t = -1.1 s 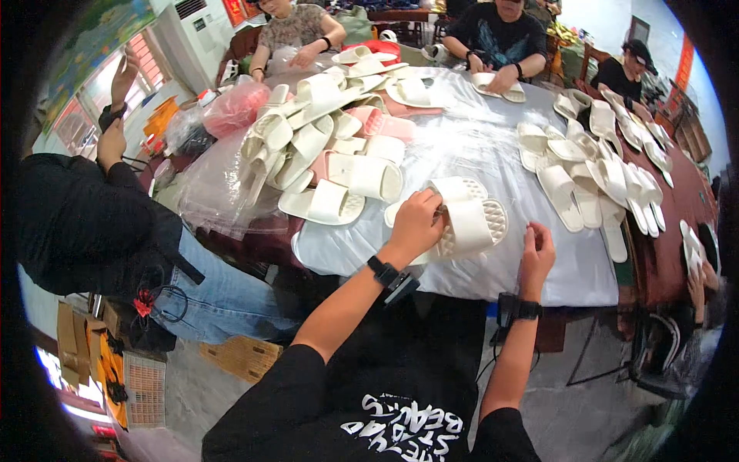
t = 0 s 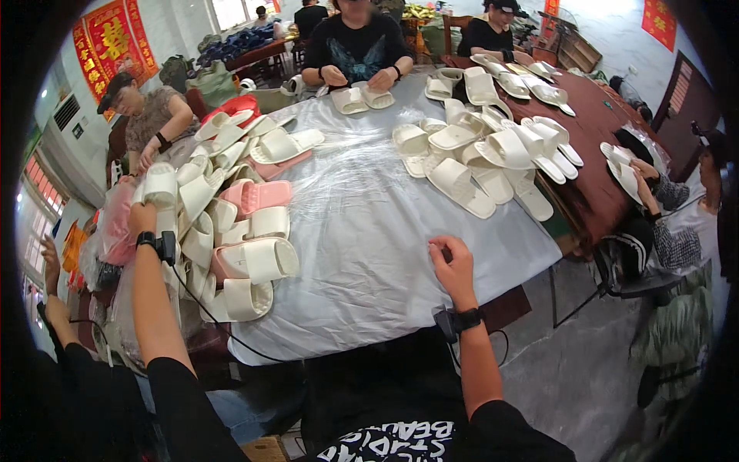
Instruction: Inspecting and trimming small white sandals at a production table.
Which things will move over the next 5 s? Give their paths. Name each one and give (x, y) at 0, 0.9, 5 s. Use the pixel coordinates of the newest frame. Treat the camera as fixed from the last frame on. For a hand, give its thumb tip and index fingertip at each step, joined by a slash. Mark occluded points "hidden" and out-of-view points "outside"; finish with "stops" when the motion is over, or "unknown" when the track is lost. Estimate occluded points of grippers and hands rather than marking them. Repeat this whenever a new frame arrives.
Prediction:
pair of white slide sandals: (159, 194) (166, 253) (166, 253)
right hand: (435, 246)/(436, 243) (435, 247)/(435, 244) (568, 435)/(571, 391)

